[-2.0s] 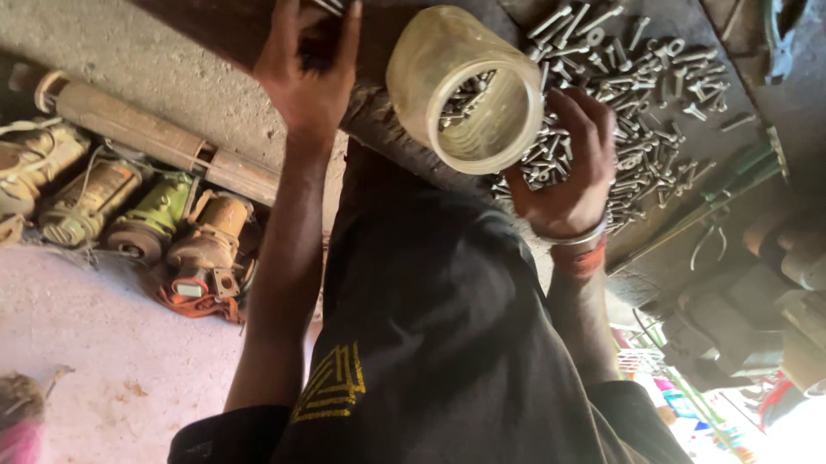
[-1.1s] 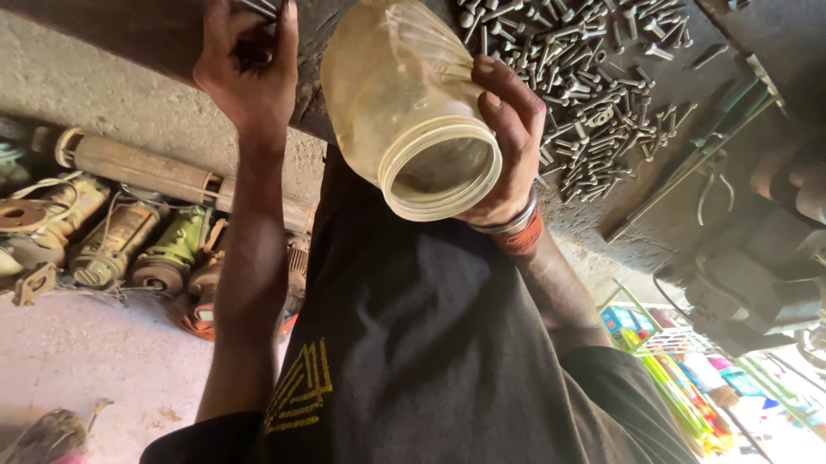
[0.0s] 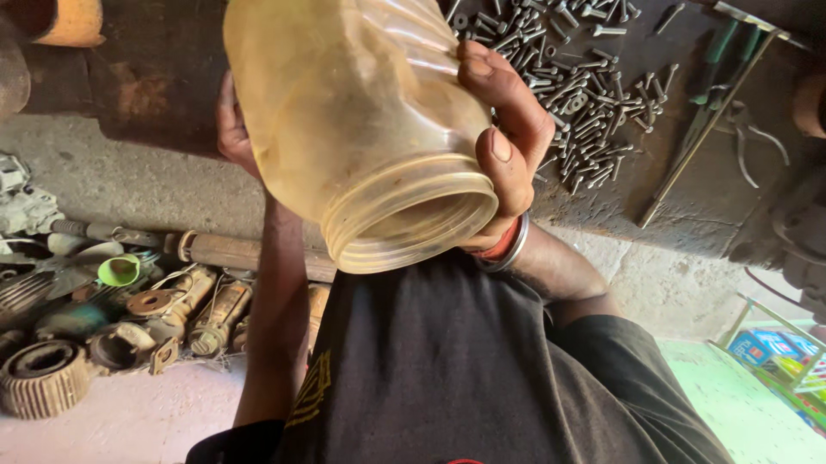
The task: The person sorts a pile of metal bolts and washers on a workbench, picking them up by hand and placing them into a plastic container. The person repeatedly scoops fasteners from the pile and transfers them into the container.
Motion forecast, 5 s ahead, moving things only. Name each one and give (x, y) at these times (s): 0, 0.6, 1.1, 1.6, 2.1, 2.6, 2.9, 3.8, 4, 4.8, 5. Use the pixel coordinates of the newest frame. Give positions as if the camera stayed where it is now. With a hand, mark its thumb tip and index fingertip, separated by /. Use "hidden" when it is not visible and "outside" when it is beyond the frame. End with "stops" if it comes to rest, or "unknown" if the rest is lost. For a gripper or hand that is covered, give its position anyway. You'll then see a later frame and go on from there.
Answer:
translucent plastic jar: (361, 129) (363, 130) (384, 142) (353, 121) (305, 131) (257, 146) (228, 162) (238, 139) stops
small bunch of long steel bolts: hidden hidden (293, 75) (268, 60) (194, 99) (222, 150) (137, 187) (254, 234) (317, 209) (387, 201) (390, 197)
left hand: (285, 87)/(247, 65) (349, 77)/(324, 43) (311, 93)/(296, 66) (292, 83)/(259, 48) (226, 105)/(167, 84) (250, 151)/(182, 131) (166, 182)/(91, 178) (290, 225)/(244, 213) (345, 221)/(298, 182) (399, 225)/(379, 167) (398, 224)/(380, 165)
right hand: (428, 170)/(491, 150) (365, 214)/(486, 131) (470, 96)/(430, 79) (436, 71)/(410, 55) (412, 58)/(382, 38) (389, 59)/(348, 38) (408, 69)/(371, 62) (390, 94)/(388, 86) (383, 98)/(382, 91) (409, 197)/(404, 183) (407, 192)/(403, 179)

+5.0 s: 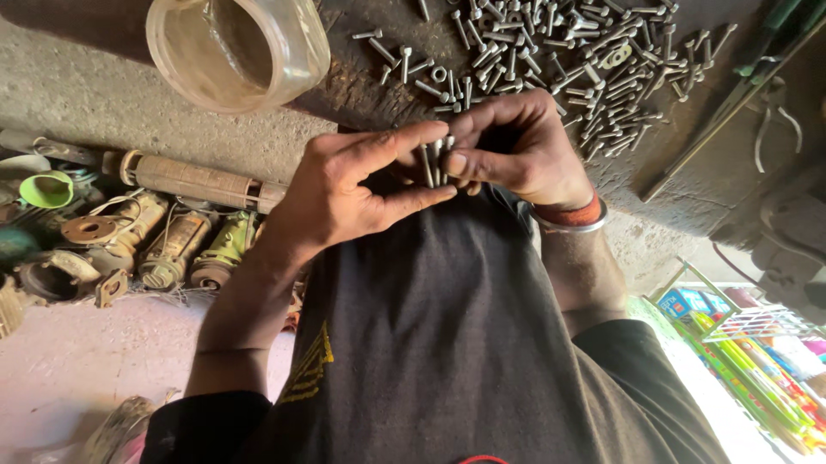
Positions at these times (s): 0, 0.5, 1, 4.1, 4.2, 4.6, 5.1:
small bunch of long steel bolts: (434, 164) (406, 135) (432, 109) hidden hidden hidden hidden
pile of metal bolts and washers: (568, 62) (568, 62) (568, 62) (528, 63) (520, 55) (543, 57) (550, 67)
left hand: (440, 198)/(436, 124) (425, 160)/(405, 97) (449, 149)/(432, 66) unknown

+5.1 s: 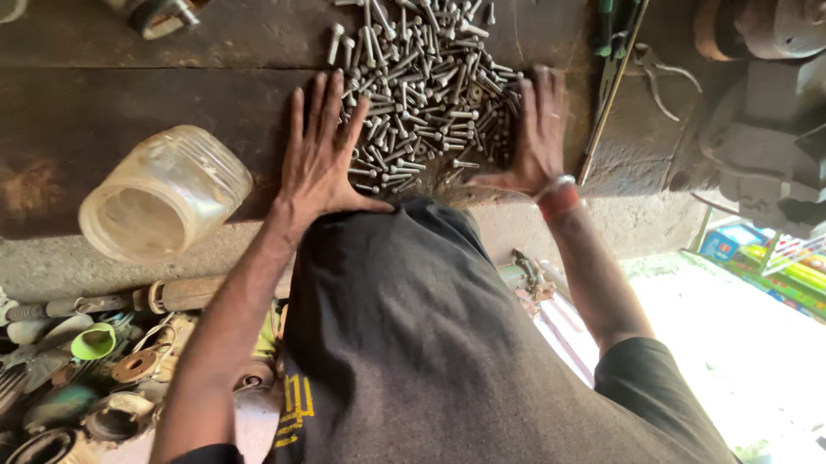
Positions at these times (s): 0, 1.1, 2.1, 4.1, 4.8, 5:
translucent plastic jar: (165, 195) (165, 195) (161, 190) (142, 192) stops
pile of metal bolts and washers: (423, 93) (409, 88) (409, 88) (409, 88) (419, 70) (419, 75)
left hand: (387, 210)/(354, 92) (197, 312)/(177, 299) (165, 240)/(96, 234) (296, 82)/(214, 54) (380, 195)/(357, 75) (389, 177)/(354, 61)
right hand: (464, 173)/(522, 74) (562, 52)/(533, 60) (127, 272)/(141, 248) (431, 3)/outside unknown

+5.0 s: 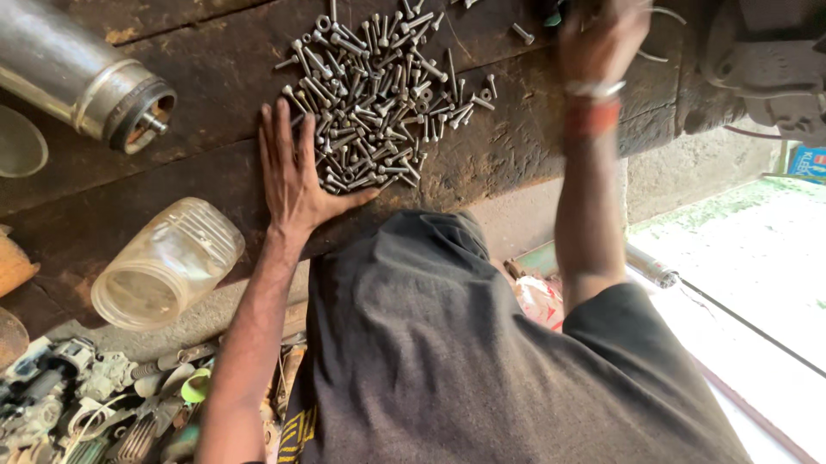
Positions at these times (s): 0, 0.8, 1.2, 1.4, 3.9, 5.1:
translucent plastic jar: (168, 264) (168, 264) (168, 264) (168, 264) (214, 254) (193, 283)
pile of metal bolts and washers: (372, 101) (364, 102) (364, 90) (361, 95) (371, 120) (353, 169)
left hand: (375, 198)/(306, 111) (382, 163)/(352, 101) (370, 155)/(350, 125) (364, 160)/(344, 136) (230, 264)/(139, 276) (376, 159)/(357, 93)
right hand: (557, 20)/outside (386, 180)/(364, 103) (384, 117)/(387, 95) (386, 87)/(397, 74) (422, 113)/(426, 88) (387, 197)/(368, 89)

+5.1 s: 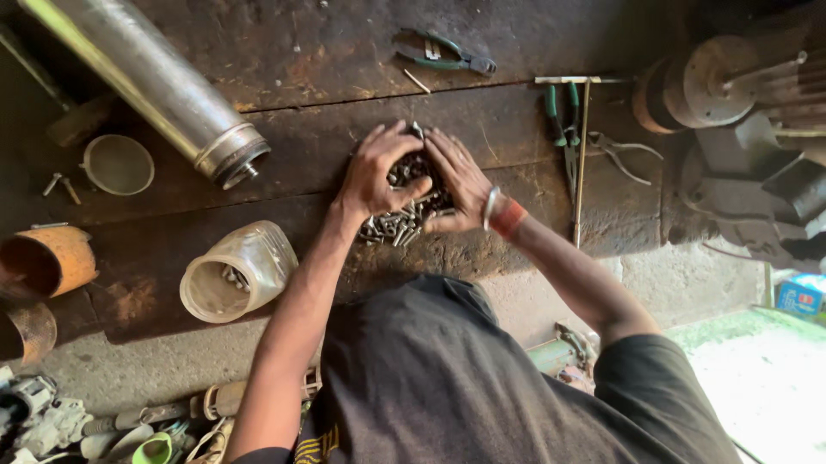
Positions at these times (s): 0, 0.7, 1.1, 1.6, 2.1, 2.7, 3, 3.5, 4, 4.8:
translucent plastic jar: (239, 272) (239, 272) (239, 272) (239, 272) (269, 245) (263, 260) (256, 247) (253, 253) stops
pile of metal bolts and washers: (407, 193) (405, 200) (408, 191) (366, 201) (366, 201) (366, 201) (366, 201) (366, 201) (410, 174) (398, 176)
left hand: (428, 187)/(419, 141) (388, 161)/(381, 157) (383, 144)/(388, 144) (384, 200)/(378, 196) (295, 232)/(201, 217) (275, 245)/(162, 256) (226, 278)/(172, 254) (373, 243)/(313, 205) (403, 200)/(351, 138) (374, 160)/(383, 136)
right hand: (426, 225)/(431, 137) (400, 221)/(385, 180) (413, 187)/(409, 165) (483, 119)/(468, 122) (387, 123)/(357, 136) (209, 257)/(231, 258) (172, 320)/(194, 299) (406, 126)/(413, 94) (448, 230)/(471, 130) (406, 198)/(384, 157)

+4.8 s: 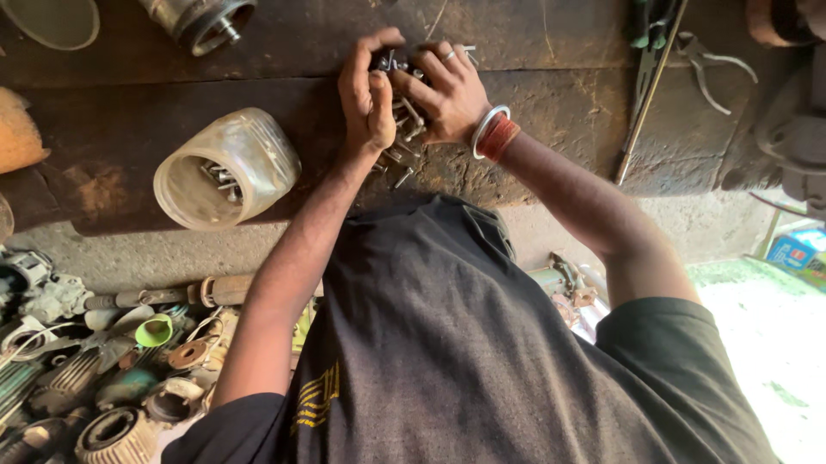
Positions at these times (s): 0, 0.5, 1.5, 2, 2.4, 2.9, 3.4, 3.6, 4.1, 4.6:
translucent plastic jar: (227, 169) (227, 169) (236, 166) (242, 168) (220, 195) stops
pile of metal bolts and washers: (407, 103) (406, 111) (347, 157) (347, 157) (347, 157) (400, 118) (386, 117) (390, 109) (387, 114) (356, 126)
left hand: (378, 81)/(392, 43) (369, 168)/(371, 108) (240, 205)/(111, 189) (190, 229)/(142, 180) (361, 250)/(323, 235) (421, 168)/(346, 74) (391, 94)/(361, 52) (366, 83)/(366, 61) (345, 101)/(372, 74) (328, 269)/(329, 245)
right hand: (412, 124)/(390, 71) (427, 72)/(427, 58) (152, 227)/(143, 205) (146, 260)/(168, 226) unknown

